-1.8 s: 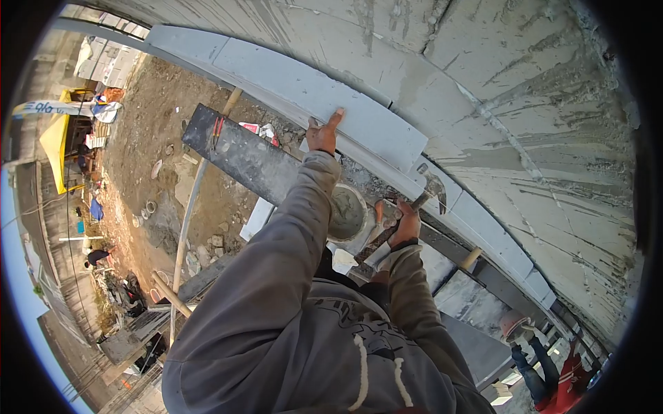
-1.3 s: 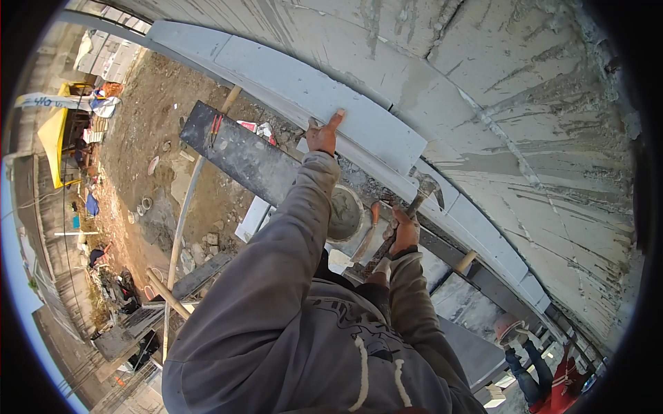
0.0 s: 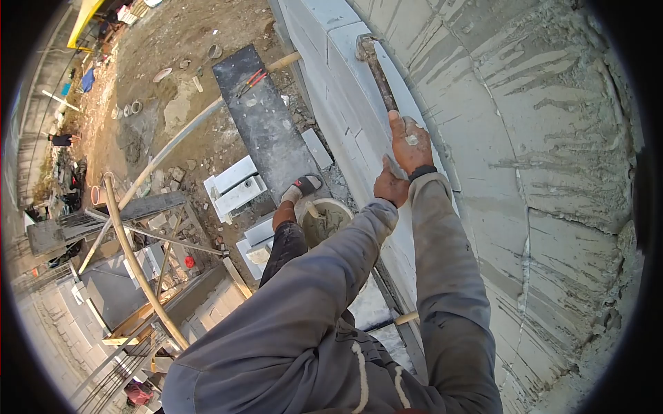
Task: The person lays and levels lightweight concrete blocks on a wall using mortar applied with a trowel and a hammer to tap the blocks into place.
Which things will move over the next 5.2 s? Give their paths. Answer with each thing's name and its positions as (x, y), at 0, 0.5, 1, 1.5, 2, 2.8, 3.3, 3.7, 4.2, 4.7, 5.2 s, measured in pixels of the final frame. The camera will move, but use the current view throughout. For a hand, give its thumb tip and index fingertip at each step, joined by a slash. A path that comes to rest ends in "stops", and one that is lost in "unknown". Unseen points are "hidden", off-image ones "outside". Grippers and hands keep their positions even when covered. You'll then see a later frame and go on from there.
claw hammer: (380, 81) (386, 87) (457, 244) (417, 295) (428, 248) (418, 282) (422, 295) (427, 308) (414, 303) (386, 323) (379, 324)
left hand: (410, 176)/(383, 156) (413, 178)/(383, 158) (424, 178)/(394, 156) (421, 176)/(391, 156) (422, 176)/(408, 162) (422, 176)/(399, 157) (418, 175)/(403, 162) (418, 176)/(394, 157) (422, 178)/(387, 157) stops
right hand: (394, 111)/(399, 127) (401, 121)/(403, 137) (450, 286)/(432, 293) (409, 326)/(396, 332) (419, 282)/(414, 283) (421, 291)/(407, 292) (425, 299)/(411, 299) (429, 307)/(418, 304) (416, 308)/(401, 311) (394, 321)/(380, 327) (386, 321)/(372, 331)

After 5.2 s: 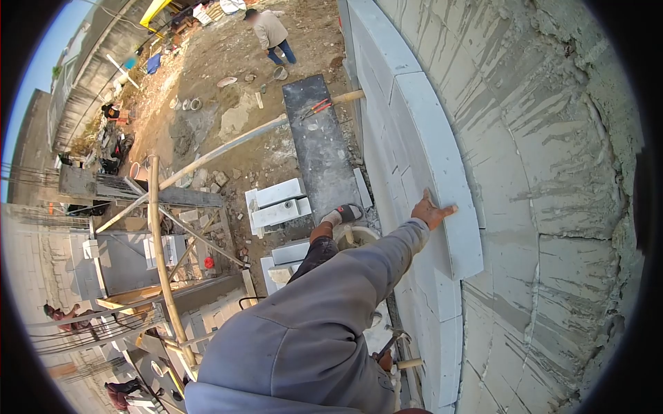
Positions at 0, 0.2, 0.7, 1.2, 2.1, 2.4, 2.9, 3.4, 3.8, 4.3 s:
claw hammer: (387, 348) (389, 346) (386, 350) (389, 349) (397, 327) (396, 317) (374, 346) (357, 370) (333, 352) (354, 399)
left hand: (453, 208)/(424, 191) (455, 207)/(425, 189) (452, 207)/(428, 190) (456, 209)/(432, 190) (380, 113)/(374, 114) (391, 137)/(382, 139) (371, 197)/(365, 198) (452, 343)/(458, 336) outside unknown
right hand: (395, 346)/(380, 352) (393, 347)/(378, 354) (391, 351)/(373, 356) (391, 351)/(374, 358) (396, 330)/(378, 341) (394, 321)/(372, 329) (370, 348)/(354, 354) (352, 370)/(337, 367) (335, 347)/(329, 342) (352, 399)/(343, 393)

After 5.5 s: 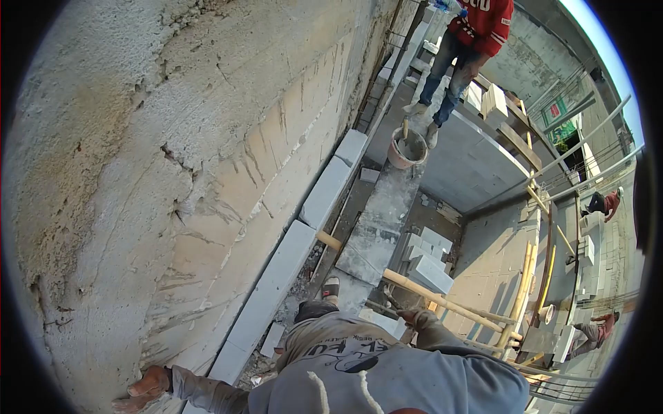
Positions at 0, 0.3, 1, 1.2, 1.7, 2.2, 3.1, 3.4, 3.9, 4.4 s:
claw hammer: (396, 305) (390, 280) (405, 282) (406, 280) (408, 284) (406, 301) (407, 291) (402, 298) stops
right hand: (395, 312)/(401, 319) (391, 284)/(400, 297) (404, 287)/(411, 293) (406, 287)/(413, 290) (410, 290)/(416, 296) (405, 307)/(406, 316) (408, 294)/(409, 307) (404, 305)/(409, 310) (406, 302)/(407, 314) (405, 306)/(404, 314)

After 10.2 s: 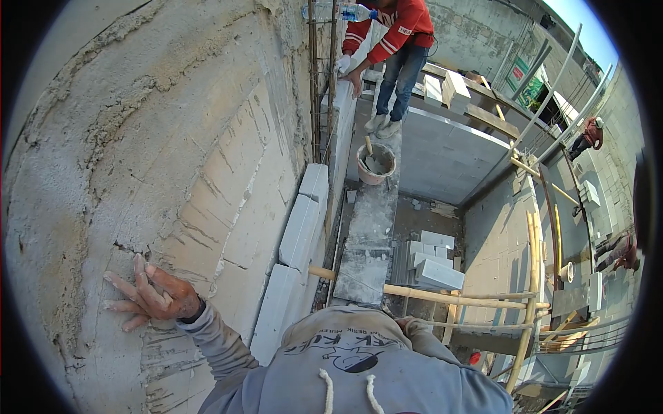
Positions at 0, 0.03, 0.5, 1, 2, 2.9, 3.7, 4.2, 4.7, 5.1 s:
claw hammer: (392, 316) (392, 316) (391, 315) (390, 314) (389, 315) (392, 315) (371, 274) (331, 299) stops
left hand: (149, 264)/(136, 258) (149, 264)/(136, 258) (150, 264)/(135, 257) (149, 264)/(136, 256) (150, 264)/(136, 256) (300, 288)/(305, 291) (280, 299)/(292, 310) (286, 311)/(298, 314) (296, 243)/(299, 245) (301, 291)/(298, 291)
right hand: (392, 326)/(392, 324) (392, 326)/(392, 324) (390, 327)/(390, 322) (391, 327)/(394, 321) (389, 325)/(395, 324) (392, 329)/(402, 330) (375, 279)/(366, 267) (336, 296)/(311, 278) (338, 292)/(314, 275) (339, 291)/(324, 285)

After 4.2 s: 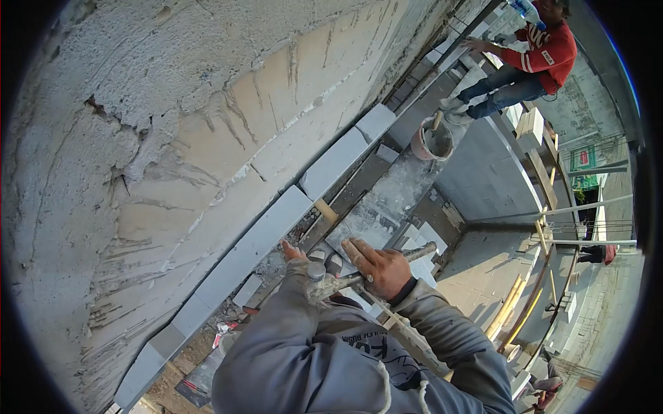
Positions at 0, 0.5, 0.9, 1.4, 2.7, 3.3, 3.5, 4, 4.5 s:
claw hammer: (357, 276) (363, 269) (356, 269) (362, 264) (302, 263) (293, 260) (287, 260) (309, 283) (377, 280)
left hand: (279, 240)/(287, 246) (330, 178)/(329, 179) (306, 228)/(301, 225) (338, 273)/(345, 267) (277, 259)/(281, 255) (272, 258)/(276, 253) (267, 259)/(274, 256) (295, 273)/(307, 269) (370, 270)/(368, 279)
right hand: (362, 274)/(349, 243) (366, 269)/(353, 240) (366, 269)/(354, 254) (358, 277)/(367, 273) (280, 233)/(253, 220) (274, 234)/(254, 225) (273, 234)/(253, 226) (319, 284)/(314, 262) (376, 291)/(381, 288)

